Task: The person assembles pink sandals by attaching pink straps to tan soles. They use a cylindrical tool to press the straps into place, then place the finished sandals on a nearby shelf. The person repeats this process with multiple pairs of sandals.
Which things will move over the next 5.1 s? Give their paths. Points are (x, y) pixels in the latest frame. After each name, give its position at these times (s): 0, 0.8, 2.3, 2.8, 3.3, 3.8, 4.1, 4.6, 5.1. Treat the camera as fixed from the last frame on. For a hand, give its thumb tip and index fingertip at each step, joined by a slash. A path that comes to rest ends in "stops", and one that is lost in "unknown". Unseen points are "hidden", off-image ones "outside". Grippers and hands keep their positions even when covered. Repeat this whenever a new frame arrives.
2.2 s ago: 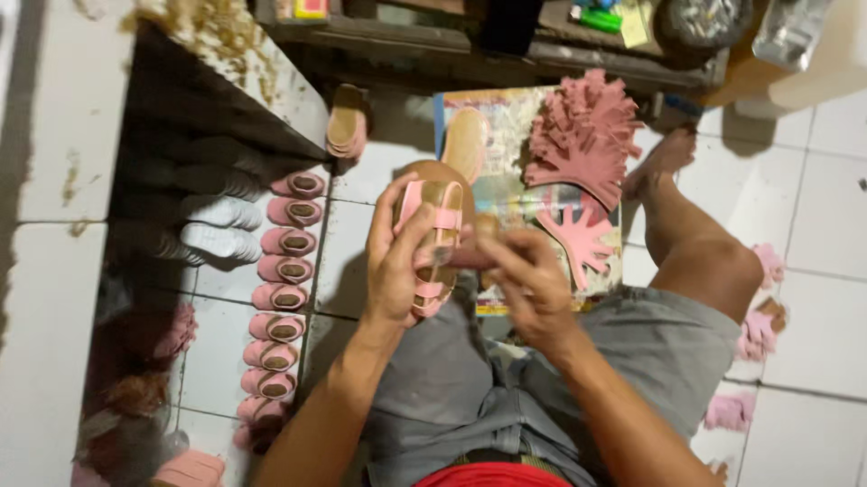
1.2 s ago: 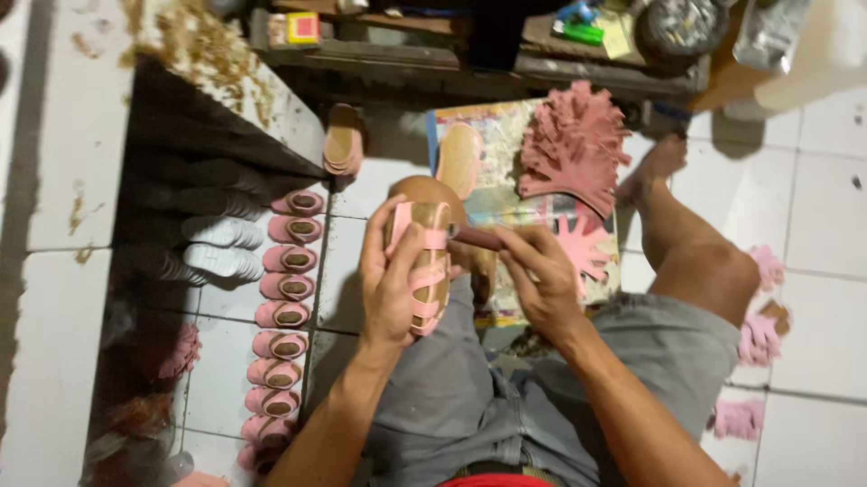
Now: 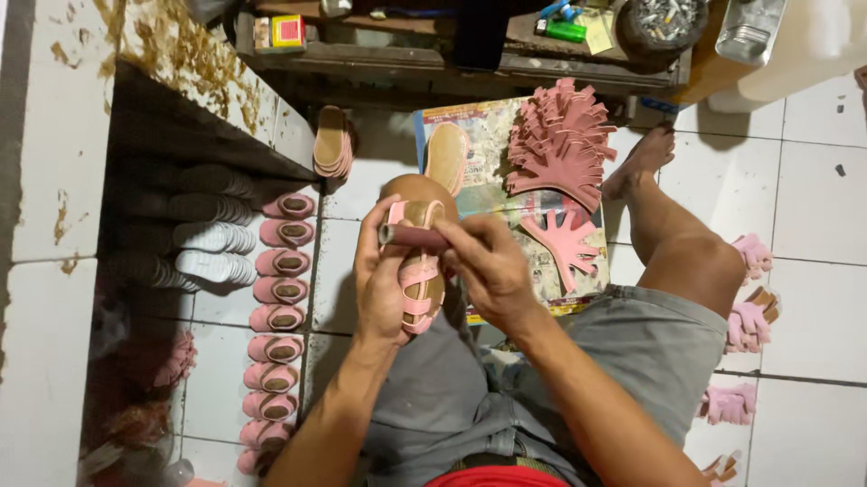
pink strapped sandal: (419, 268) (457, 269) (297, 203) (283, 199) (281, 194) (281, 194) (287, 197) (291, 193) (297, 196)
maroon and white cylindrical tool: (433, 239) (528, 412) (505, 238) (430, 193) (446, 187) (442, 208) (457, 212) (440, 195) (447, 202)
left hand: (398, 229)/(394, 197) (356, 213)/(456, 200) (261, 182)/(263, 190) (275, 174)/(272, 179) (433, 100)/(419, 73) (287, 190)/(274, 184) (303, 185)/(262, 187) (306, 179)/(254, 192) (293, 189)/(278, 193)
right hand: (467, 257)/(459, 228) (477, 312)/(498, 273) (567, 276)/(564, 266) (510, 249)/(517, 226) (486, 240)/(496, 211) (519, 265)/(523, 243) (532, 277)/(536, 257) (521, 264)/(524, 246) (526, 266)/(529, 247)

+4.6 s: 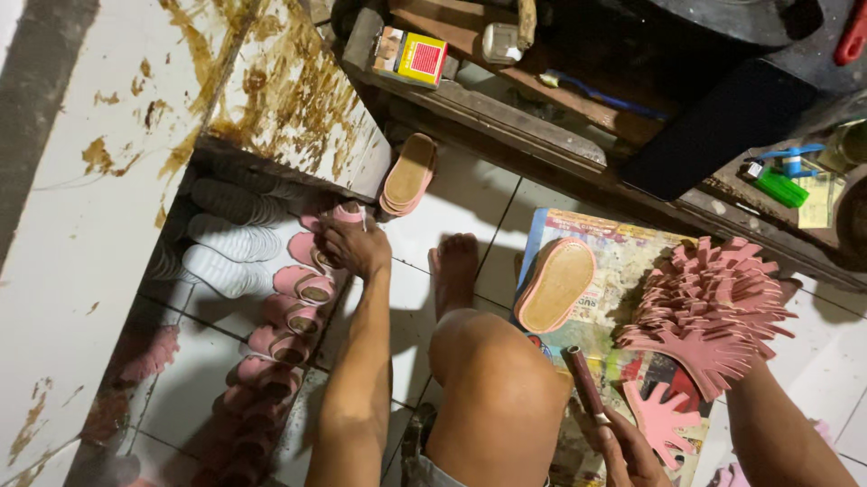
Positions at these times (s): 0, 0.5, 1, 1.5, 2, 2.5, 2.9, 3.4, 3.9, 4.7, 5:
maroon and white cylindrical tool: (589, 392) (587, 388) (599, 402) (619, 408) stops
wooden shoe last: hidden hidden (552, 412) outside (562, 464) outside outside outside outside (792, 471) (727, 413)
tan sole with pink edge: (557, 285) (557, 285) (557, 285) (571, 273) (538, 311) (646, 478) outside outside outside (748, 434) (690, 394)
left hand: (369, 203)/(303, 202) (349, 208)/(329, 205) (529, 310)/(521, 267) (578, 271)/(559, 226) (530, 282)/(563, 274) outside/(617, 465) outside outside outside/(582, 373) outside/(779, 388) (702, 422)/(656, 310)
right hand: (598, 410)/(605, 384) (598, 407)/(607, 382) (521, 415)/(546, 367) outside/(645, 469) (553, 448)/(552, 419) outside outside outside (686, 379)/(726, 353) (757, 365)/(757, 339) (698, 392)/(711, 385)

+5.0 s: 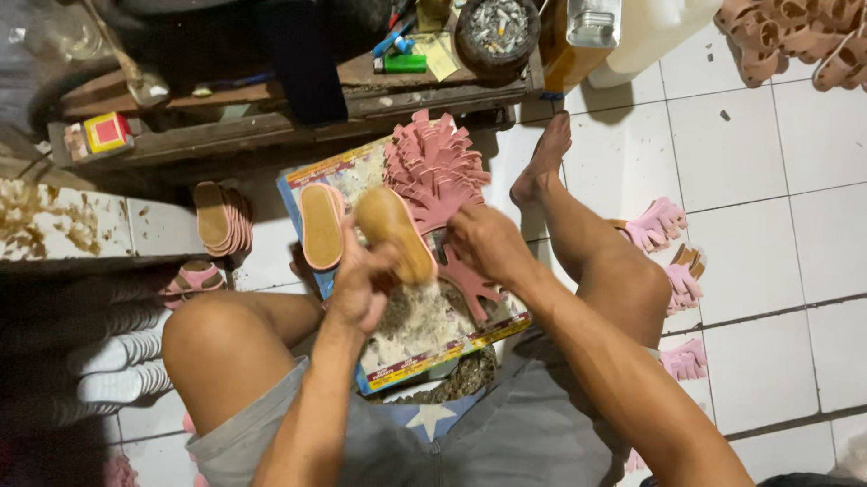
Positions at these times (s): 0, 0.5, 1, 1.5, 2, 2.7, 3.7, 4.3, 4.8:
wooden shoe last: (393, 235) (345, 250) (432, 347) (450, 347) (451, 356) (427, 435) outside outside outside
tan sole with pink edge: (404, 241) (355, 257) (419, 317) (440, 311) (442, 323) hidden hidden hidden hidden
pink multi-strap sandal upper: (469, 280) (470, 251) (510, 309) (529, 310) (526, 317) (417, 381) outside outside outside
left hand: (394, 252)/(369, 201) (339, 267)/(313, 209) (462, 461)/(389, 298) (483, 458)/(409, 288) (478, 465)/(411, 300) (448, 464)/(418, 340) outside outside outside
right hand: (436, 236)/(443, 226) (473, 273)/(463, 248) (463, 381)/(492, 348) (469, 380)/(507, 344) (471, 390)/(506, 354) (451, 404)/(442, 382) outside outside outside

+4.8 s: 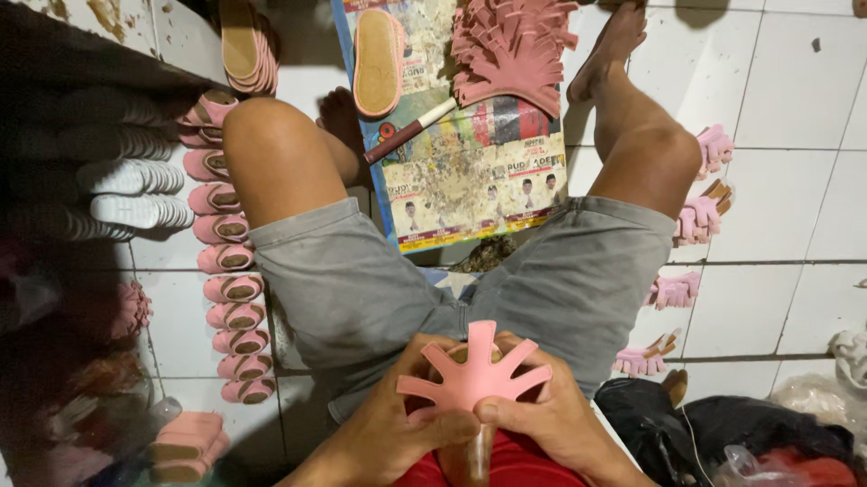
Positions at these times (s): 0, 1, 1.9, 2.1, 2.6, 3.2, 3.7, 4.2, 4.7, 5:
wooden shoe last: (471, 417) (470, 415) (438, 442) (436, 442) (419, 455) (473, 425) (504, 445) (478, 383) (478, 396) (506, 420)
tan sole with pink edge: hidden hidden (431, 378) (426, 380) (409, 412) (473, 393) (531, 375) (532, 362) (534, 350) (535, 345)
pink multi-strap sandal upper: (474, 380) (474, 381) (416, 405) (416, 410) (402, 454) (480, 385) (536, 409) (499, 330) (497, 344) (536, 376)
left hand: (471, 420)/(464, 359) (464, 416)/(463, 358) (411, 442)/(415, 362) (413, 443)/(404, 369) (399, 459)/(417, 376) (481, 436)/(487, 363) (486, 424)/(481, 406) (436, 337)/(453, 336) (438, 346)/(454, 343) (471, 367)/(471, 379)
right hand: (483, 408)/(470, 357) (491, 410)/(469, 360) (471, 409)/(458, 407) (477, 410)/(460, 409) (455, 448)/(424, 378) (489, 433)/(464, 358) (552, 428)/(517, 371) (512, 358)/(490, 306) (515, 366)/(492, 312) (562, 391)/(522, 339)

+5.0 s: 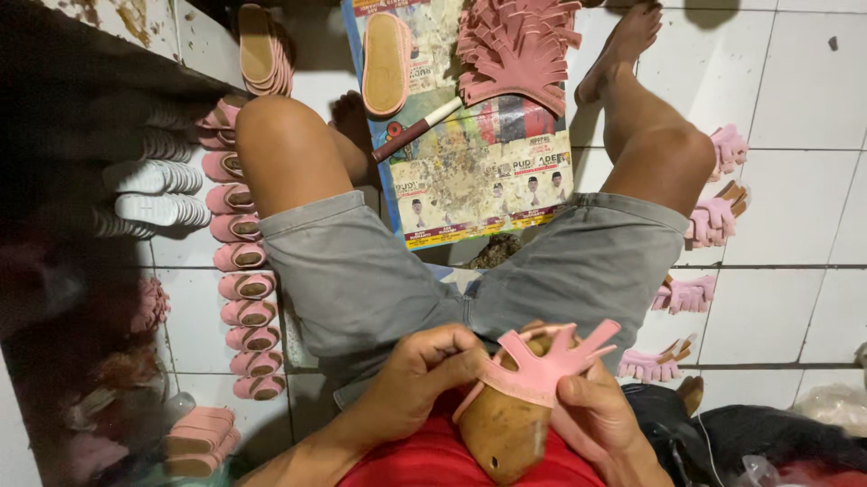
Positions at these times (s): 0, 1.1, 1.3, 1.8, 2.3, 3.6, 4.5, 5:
wooden shoe last: (508, 413) (471, 415) (472, 428) (476, 436) (472, 435) (468, 449) (462, 444) (464, 433)
tan sole with pink edge: (538, 338) hidden hidden (478, 381) (474, 378) (472, 424) (469, 424) (461, 372)
pink multi-strap sandal upper: (539, 369) (481, 375) (489, 392) (495, 412) (492, 408) (488, 464) (457, 456) (468, 409)
left hand: (473, 359)/(474, 372) (478, 391)/(470, 346) (482, 400)/(477, 357) (490, 431)/(483, 370) (483, 423)/(480, 375) (479, 472)/(468, 418) (456, 461)/(465, 401) (457, 421)/(459, 371)
right hand: (564, 383)/(526, 334) (492, 399)/(485, 303) (524, 351)/(524, 343) (499, 355)/(505, 365) (529, 389)/(510, 364) (518, 432)/(498, 411) (490, 437)/(404, 337) (519, 369)/(515, 372)

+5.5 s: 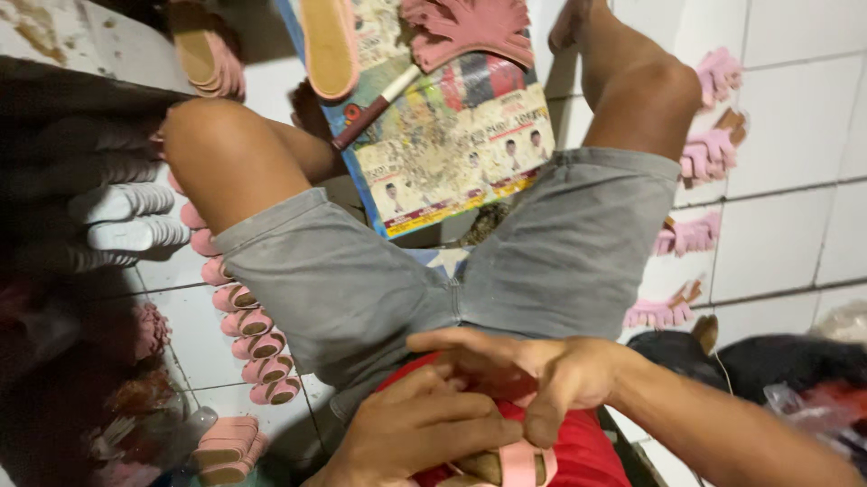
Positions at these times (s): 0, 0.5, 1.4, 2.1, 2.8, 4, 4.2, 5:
wooden shoe last: (494, 469) (491, 419) (485, 421) (479, 402) (497, 312) (467, 236) (472, 223) (449, 136)
tan sole with pink edge: (466, 366) (483, 371) (479, 378) (476, 407) (497, 312) hidden hidden hidden
pink multi-strap sandal upper: (515, 471) (506, 396) (494, 406) (490, 374) (495, 279) (457, 189) (450, 179) (454, 101)
left hand: (464, 478)/(495, 431) (468, 412)/(460, 384) (468, 419)/(463, 400) (489, 392)/(508, 361) (522, 331)/(513, 255) (394, 116)/(491, 151) (371, 147)/(458, 136) (462, 146)/(440, 89)
right hand: (537, 446)/(424, 343) (532, 408)/(511, 347) (524, 414)/(510, 288) (498, 368)/(485, 256) (525, 255)/(471, 241) (479, 270)/(499, 236) (492, 264)/(503, 219) (600, 197)/(618, 174)

